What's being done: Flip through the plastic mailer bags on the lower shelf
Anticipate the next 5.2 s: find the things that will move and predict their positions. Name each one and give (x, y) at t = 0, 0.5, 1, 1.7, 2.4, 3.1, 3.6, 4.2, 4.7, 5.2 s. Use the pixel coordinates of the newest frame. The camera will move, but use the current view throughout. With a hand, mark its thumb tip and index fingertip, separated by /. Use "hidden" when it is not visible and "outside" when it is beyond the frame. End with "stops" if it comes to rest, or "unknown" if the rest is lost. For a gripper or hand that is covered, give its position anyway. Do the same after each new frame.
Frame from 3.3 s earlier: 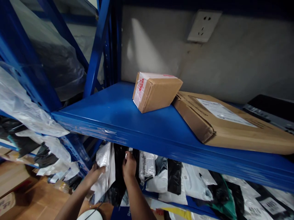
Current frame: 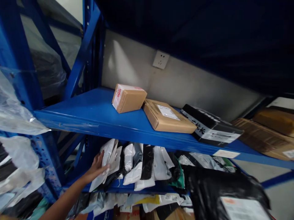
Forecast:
bunch of white mailer bags: (107, 161) (110, 156) (108, 157) (103, 158) (101, 159) (93, 157) (95, 158) (100, 159) (107, 158) (99, 161)
small black mailer bag: (119, 167) (119, 167) (119, 167) (119, 167) (119, 156) (106, 162) (106, 164) (109, 165) (115, 168) (109, 166)
left hand: (108, 164)/(103, 152) (103, 170)/(101, 155) (100, 170)/(99, 155) (91, 172)/(93, 157) (89, 173)/(92, 159) (87, 171)/(87, 161) (87, 172)/(88, 161) (97, 174)/(94, 161) (101, 173)/(99, 160) (94, 173)/(92, 162)

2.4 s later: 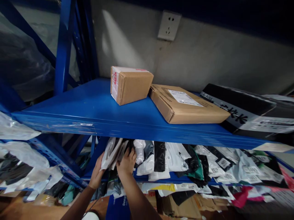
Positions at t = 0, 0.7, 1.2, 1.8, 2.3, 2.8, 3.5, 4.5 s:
bunch of white mailer bags: (112, 153) (104, 151) (106, 152) (111, 153) (117, 152) (110, 155) stops
small black mailer bag: (128, 150) (116, 157) (117, 158) (120, 159) (126, 162) (120, 159) (125, 161) (125, 161)
left hand: (102, 167)/(103, 153) (100, 164)/(99, 155) (100, 166)/(100, 155) (109, 168)/(105, 155) (113, 166)/(110, 154) (107, 166)/(104, 156) (108, 174)/(106, 158) (102, 158)/(103, 154)
right hand: (119, 161)/(126, 148) (121, 155)/(123, 148) (123, 163)/(126, 158) (128, 160)/(128, 160) (121, 178)/(129, 164) (127, 155)/(124, 147) (126, 155)/(125, 151) (151, 151)/(154, 145)

